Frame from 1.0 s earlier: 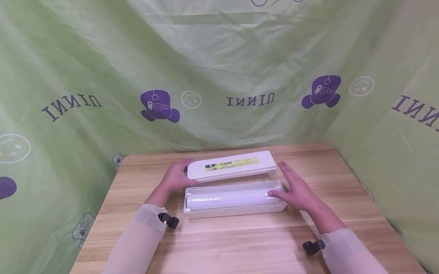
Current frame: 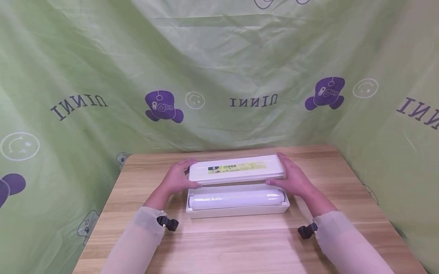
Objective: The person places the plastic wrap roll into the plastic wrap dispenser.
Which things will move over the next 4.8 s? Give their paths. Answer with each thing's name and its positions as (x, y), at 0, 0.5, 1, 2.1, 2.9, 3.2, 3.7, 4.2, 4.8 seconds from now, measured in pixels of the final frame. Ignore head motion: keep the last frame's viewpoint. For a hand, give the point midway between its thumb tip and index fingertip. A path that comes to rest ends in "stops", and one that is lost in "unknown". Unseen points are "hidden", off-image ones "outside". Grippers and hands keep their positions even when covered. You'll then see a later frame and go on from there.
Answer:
white dispenser lid with yellow label: (237, 169) (238, 171) (238, 173) (237, 183) (238, 189) stops
left hand: (198, 174) (199, 175) (198, 177) (196, 187) (196, 194) (195, 195) (196, 197) stops
right hand: (274, 167) (273, 169) (275, 172) (274, 181) (276, 188) (275, 188) (276, 190) (277, 190) (275, 194)

